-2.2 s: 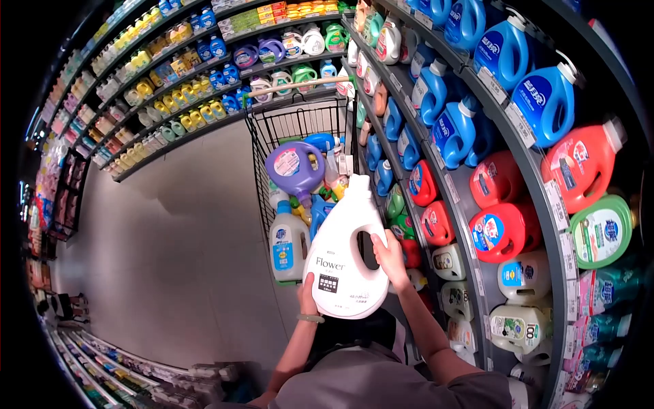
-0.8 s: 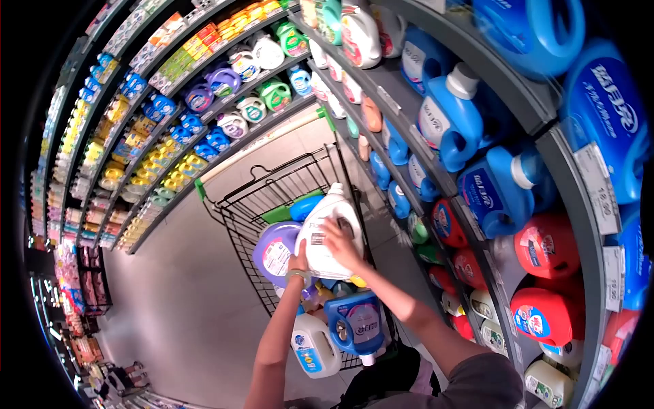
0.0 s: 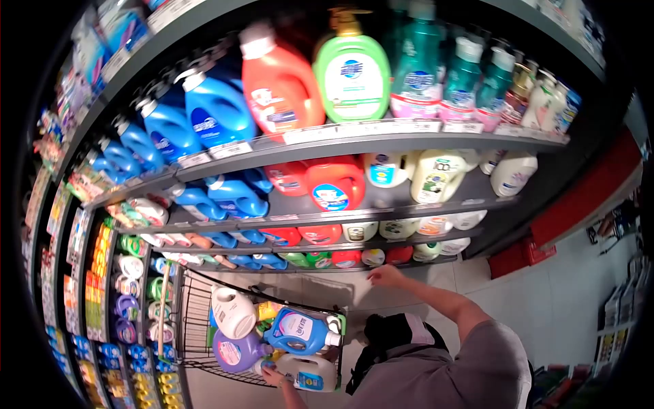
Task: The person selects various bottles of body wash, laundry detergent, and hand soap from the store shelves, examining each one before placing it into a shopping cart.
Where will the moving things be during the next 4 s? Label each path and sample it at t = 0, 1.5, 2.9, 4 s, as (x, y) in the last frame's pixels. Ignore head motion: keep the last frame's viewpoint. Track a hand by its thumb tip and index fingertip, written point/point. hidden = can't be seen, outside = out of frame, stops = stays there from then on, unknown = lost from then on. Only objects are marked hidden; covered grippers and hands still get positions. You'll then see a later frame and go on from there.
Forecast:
teal and pink pump bottle: (417, 70) (430, 69) (496, 209) (492, 204)
left hand: (264, 366)/(267, 365) (462, 78)/(432, 59) (500, 196)/(498, 192) (496, 185)/(499, 182)
right hand: (372, 283)/(369, 279) (531, 137)/(530, 133) (510, 252)/(519, 217) (515, 236)/(501, 219)

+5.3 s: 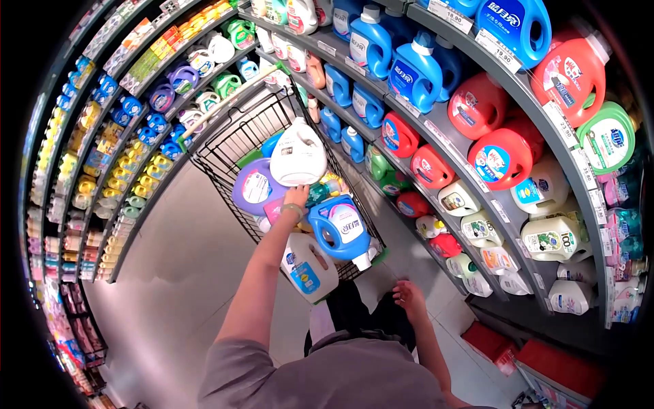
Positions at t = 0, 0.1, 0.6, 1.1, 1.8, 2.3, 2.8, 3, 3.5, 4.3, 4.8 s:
clear pink bottle with gold pump: (626, 269) (626, 269) (626, 269) (626, 269) (626, 269) (626, 269) (629, 267) (626, 273) (607, 301) (582, 285) (578, 283)
left hand: (305, 210)/(305, 186) (305, 211)/(310, 182) (313, 209)/(315, 191) (358, 245)/(351, 230) (377, 254)/(374, 246) (380, 256)/(371, 245) (383, 259)/(374, 250) (420, 263)/(422, 256) (617, 311)/(622, 285) (595, 283)/(597, 278) (592, 282)/(595, 275)
right hand: (408, 283)/(399, 283) (408, 285)/(400, 284) (428, 289)/(419, 287) (455, 307)/(450, 306) (581, 330)/(578, 327) unknown

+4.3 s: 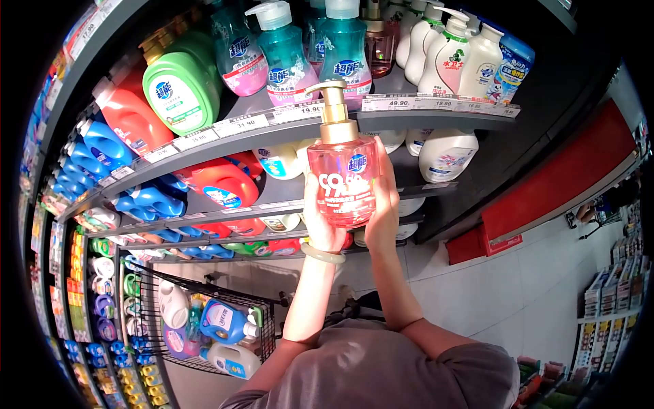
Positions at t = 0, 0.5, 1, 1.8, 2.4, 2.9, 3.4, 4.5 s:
clear pink bottle with gold pump: (344, 174) (336, 180) (325, 196) (170, 314) (188, 363) (158, 343) (167, 341) hidden
left hand: (301, 175)/(323, 156) (292, 183)/(310, 162) (356, 229)/(327, 197) (171, 338)/(155, 337) (184, 369)/(186, 369) (161, 349)/(150, 346) (166, 346)/(162, 346) (185, 296)/(187, 290)
right hand: (380, 173)/(377, 141) (370, 175)/(364, 147) (333, 183)/(323, 160) (152, 318)/(147, 302) (190, 358)/(185, 357) (214, 311)/(215, 313) (215, 307)/(216, 310) (312, 256)/(309, 257)

